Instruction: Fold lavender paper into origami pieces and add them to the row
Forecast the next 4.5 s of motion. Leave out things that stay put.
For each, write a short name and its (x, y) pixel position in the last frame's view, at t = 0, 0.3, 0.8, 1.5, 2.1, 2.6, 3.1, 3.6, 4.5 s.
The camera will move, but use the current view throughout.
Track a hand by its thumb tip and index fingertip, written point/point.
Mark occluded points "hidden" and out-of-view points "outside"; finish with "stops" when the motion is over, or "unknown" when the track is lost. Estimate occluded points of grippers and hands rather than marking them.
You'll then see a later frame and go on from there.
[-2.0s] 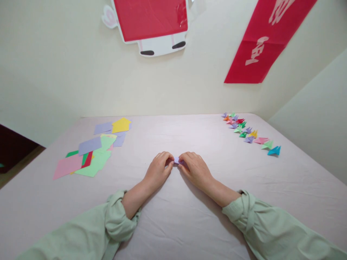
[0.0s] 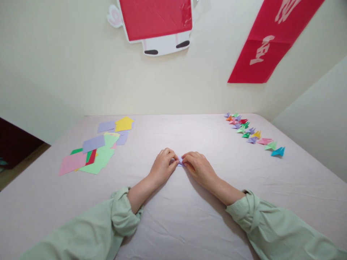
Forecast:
left hand: (177, 161)/(179, 163) (178, 160)/(179, 162) (178, 160)/(178, 162) (177, 160)/(177, 161) (176, 158)/(176, 161) (176, 160)/(177, 161) (176, 159)/(177, 161) (173, 164)/(177, 164) (170, 171)/(178, 162)

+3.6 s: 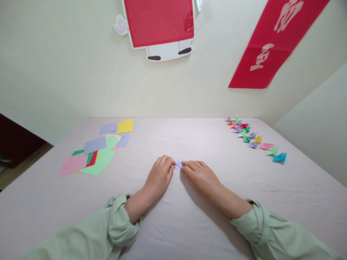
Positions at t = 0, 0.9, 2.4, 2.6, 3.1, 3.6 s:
left hand: (173, 167)/(177, 168) (170, 174)/(178, 165) (169, 177)/(179, 168) (170, 177)/(179, 169) (175, 175)/(183, 166) (177, 175)/(183, 168)

